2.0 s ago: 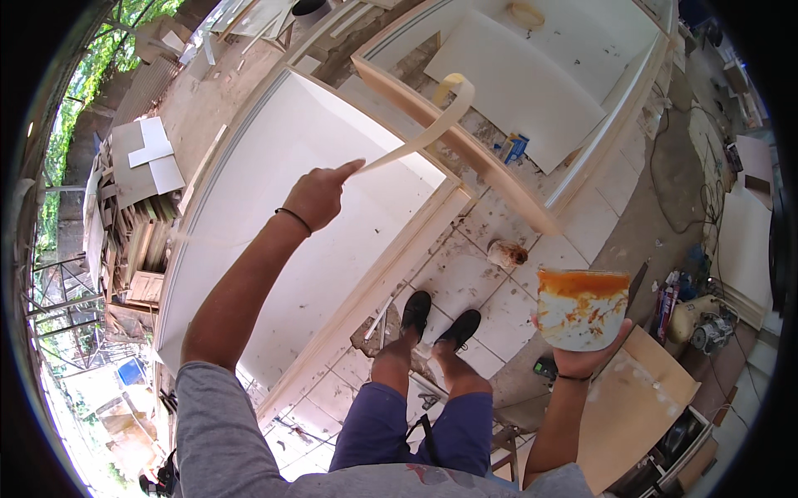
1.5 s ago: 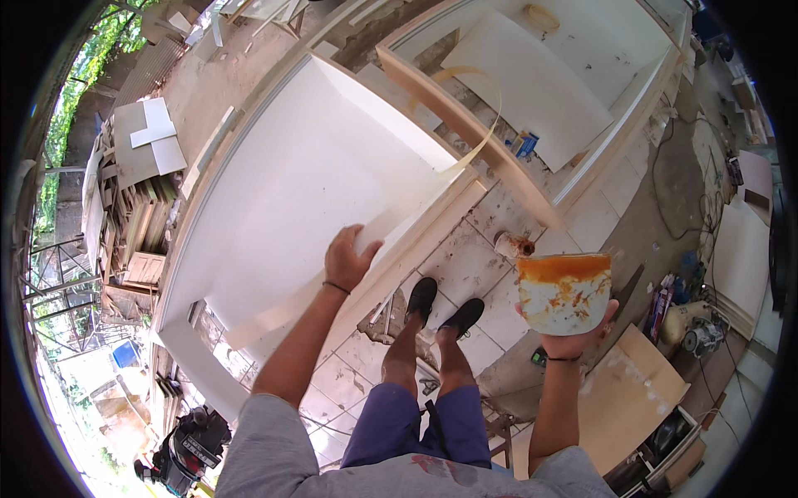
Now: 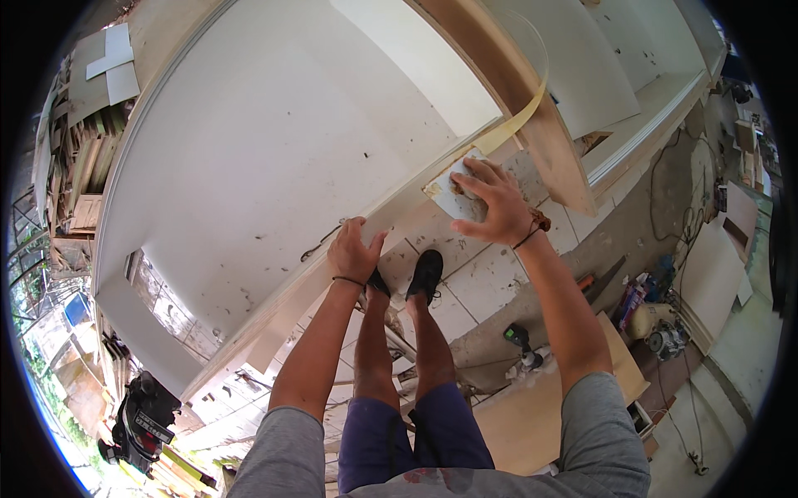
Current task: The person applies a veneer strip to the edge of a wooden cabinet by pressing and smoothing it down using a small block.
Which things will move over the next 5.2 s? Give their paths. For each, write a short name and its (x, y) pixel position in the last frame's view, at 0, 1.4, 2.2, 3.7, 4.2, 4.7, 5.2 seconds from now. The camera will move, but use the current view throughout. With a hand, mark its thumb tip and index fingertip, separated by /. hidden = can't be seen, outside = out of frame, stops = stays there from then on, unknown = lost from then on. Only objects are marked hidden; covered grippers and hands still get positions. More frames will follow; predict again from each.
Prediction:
long cream veneer strip: (486, 143) (497, 140) (497, 139) (490, 153) (479, 159) stops
white glue-stained spreader: (456, 187) (466, 185) (470, 177) (474, 186) (425, 222) (428, 216) (435, 217)
left hand: (382, 232)/(364, 221) (393, 229)/(374, 211) (395, 229)/(379, 210) (398, 229)/(381, 212) (399, 229)/(382, 210) (390, 242)/(377, 217) (390, 241)/(378, 217)
right hand: (455, 225)/(456, 177) (452, 225)/(460, 180) (458, 205)/(466, 166) (464, 222)/(475, 186) (426, 258)/(427, 211) (414, 253)/(416, 212) (422, 259)/(426, 216)

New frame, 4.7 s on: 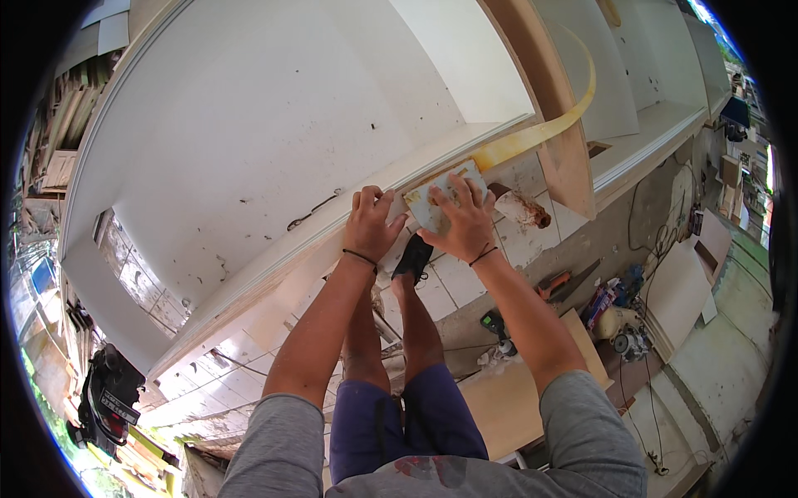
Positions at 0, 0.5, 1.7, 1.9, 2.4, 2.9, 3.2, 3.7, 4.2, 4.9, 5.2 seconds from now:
long cream veneer strip: (501, 149) (501, 148) (511, 147) (514, 147) (504, 147) (478, 156) stops
white glue-stained spreader: (444, 197) (455, 199) (463, 182) (465, 184) (469, 219) (437, 208) (403, 227) (408, 219) (413, 210) (416, 210) (422, 205)
left hand: (401, 219)/(391, 191) (400, 217)/(391, 191) (405, 216)/(395, 192) (405, 216)/(395, 192) (407, 217)/(395, 192) (397, 224)/(382, 198) (354, 251)/(340, 223) (359, 244)/(347, 219) stops
right hand: (424, 232)/(433, 191) (436, 239)/(446, 196) (445, 217)/(455, 176) (447, 220)/(457, 179) (459, 246)/(470, 207) (444, 222)/(425, 195) (402, 262)/(402, 215) (392, 258)/(396, 217) (397, 245)/(405, 203) (400, 245)/(409, 203) (406, 241)/(416, 199)

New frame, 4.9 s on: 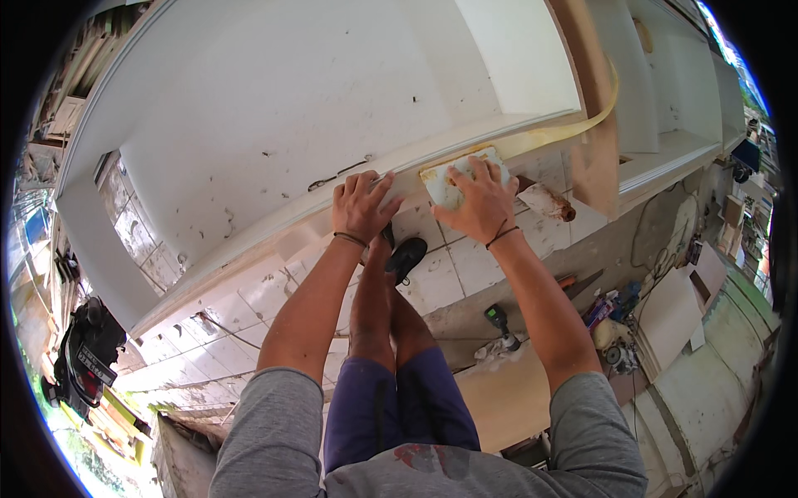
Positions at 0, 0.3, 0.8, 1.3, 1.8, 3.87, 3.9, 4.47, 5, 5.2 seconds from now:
long cream veneer strip: (526, 141) (530, 140) (532, 138) (523, 143) (507, 144) (482, 159) (481, 157) (457, 162) stops
white glue-stained spreader: (461, 178) (469, 174) (470, 172) (478, 201) (428, 196) (412, 196) (412, 195) (428, 225) (360, 231) (355, 232)
left hand: (396, 201)/(391, 175) (396, 201)/(391, 175) (395, 200)/(390, 175) (396, 197)/(389, 172) (400, 196)/(393, 170) (347, 223)/(345, 199) (347, 223)/(344, 199) (354, 212)/(349, 189) (342, 220)/(331, 195) (318, 236)/(306, 210)
right hand: (440, 211)/(454, 171) (449, 207)/(462, 167) (450, 203)/(464, 166) (456, 227)/(472, 197) (429, 222)/(421, 183) (394, 226)/(409, 187) (394, 226)/(409, 186) (414, 253)/(429, 214) (356, 266)/(356, 219) (346, 266)/(352, 221)

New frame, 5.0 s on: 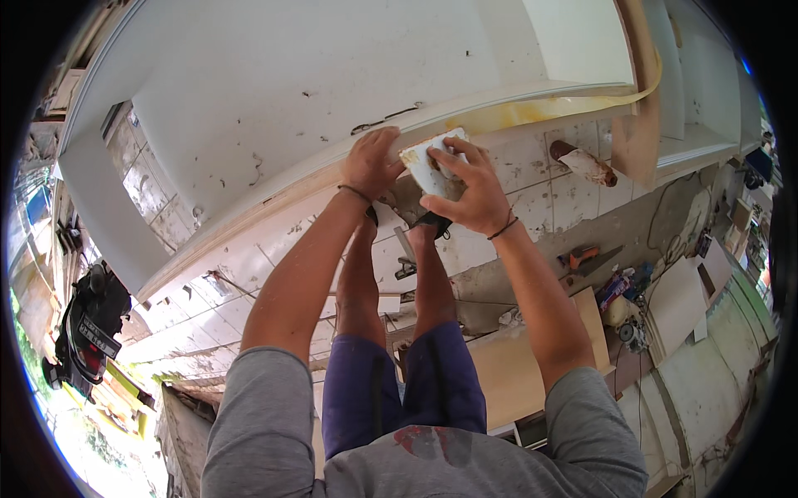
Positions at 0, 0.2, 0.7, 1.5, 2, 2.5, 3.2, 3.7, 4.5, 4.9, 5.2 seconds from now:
long cream veneer strip: (536, 110) (531, 110) (532, 113) (572, 111) (558, 125) (549, 114) (533, 114) (575, 105) (553, 119) (553, 117) (551, 131)
white glue-stained spreader: (436, 164) (427, 167) (430, 159) (522, 124) (519, 138) (543, 181) (571, 138) (553, 144) (464, 170) (433, 173) (409, 179)
left hand: (404, 158)/(395, 131) (376, 174)/(364, 145) (372, 175)/(365, 148) (369, 173)/(361, 147) (369, 173)/(361, 146) (373, 173)/(363, 148) (364, 171)/(353, 142) (369, 156)/(366, 142) (365, 153)/(374, 143) (350, 149)/(373, 146) (343, 146)/(369, 144)
right hand: (428, 202)/(433, 152) (414, 203)/(423, 156) (402, 194)/(415, 152) (508, 148)/(522, 117) (509, 160)/(524, 134) (545, 180)/(526, 169) (576, 133)/(573, 124) (551, 135)/(554, 134) (470, 165)/(471, 162) (443, 171)/(441, 159) (433, 181)/(427, 162)

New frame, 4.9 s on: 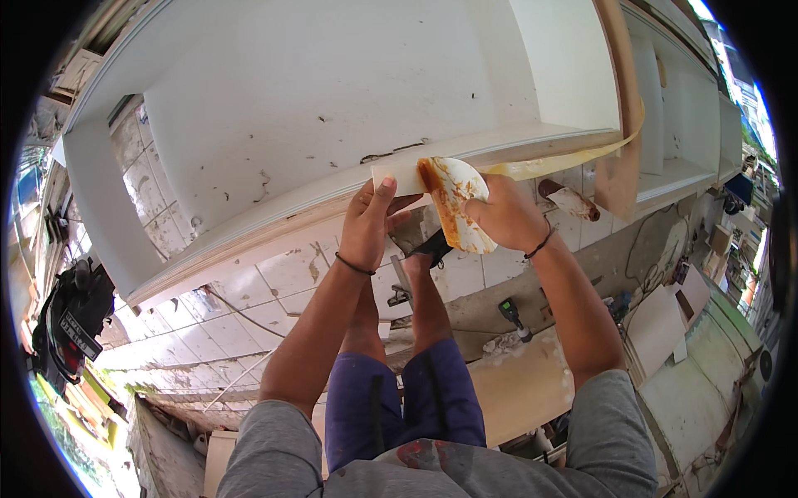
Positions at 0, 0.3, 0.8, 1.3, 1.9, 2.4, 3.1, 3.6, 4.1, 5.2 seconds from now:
long cream veneer strip: (555, 162) (553, 173) (560, 176) (568, 174) (580, 169) (606, 155) (625, 146) (504, 156) (639, 99) (639, 99)
white glue-stained spreader: (456, 204) (440, 208) (443, 211) (468, 212) (445, 209) (531, 206) (600, 208) (642, 227) (650, 296) (592, 354)
left hand: (388, 176)/(403, 176) (380, 173)/(399, 174) (378, 169)/(394, 172) (401, 183)/(404, 186) (397, 188)/(410, 177) (466, 212)/(476, 163) (483, 179)/(506, 146) (422, 141)/(388, 82) (374, 140)/(337, 119) (537, 210)/(549, 169)
right hand: (467, 203)/(463, 193) (463, 211)/(454, 194) (451, 248)/(437, 210) (476, 209)/(464, 182) (460, 211)/(443, 185) (554, 220)/(543, 202) (637, 219)/(632, 189) (666, 257)/(658, 213) (649, 326)/(659, 296) (586, 368)/(591, 357)

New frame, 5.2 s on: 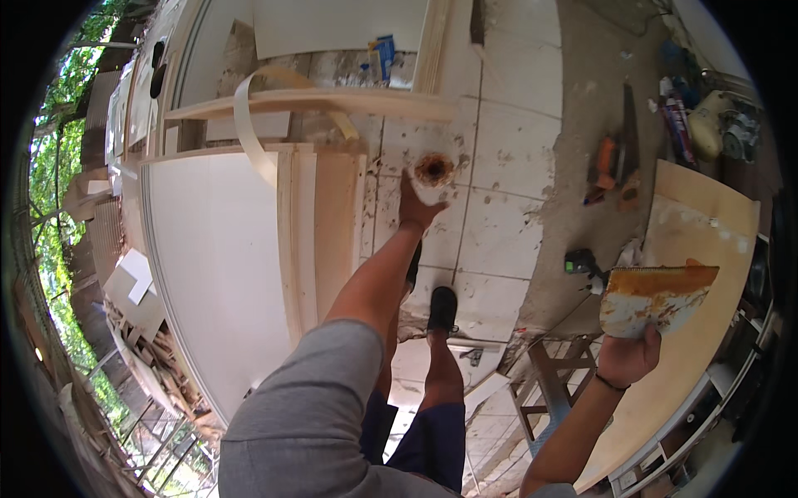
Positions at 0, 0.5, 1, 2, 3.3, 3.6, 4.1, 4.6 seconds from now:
white glue-stained spreader: (655, 299) (652, 293) (673, 457) hidden hidden hidden hidden hidden
crusty brown glue bottle: (431, 176) (441, 176) (459, 439) hidden hidden hidden hidden hidden
left hand: (448, 205)/(403, 168) (446, 192)/(430, 166) (486, 381)/(453, 342) unknown
right hand: (650, 339)/(661, 298) (646, 334)/(654, 295) (649, 490)/(694, 457) unknown

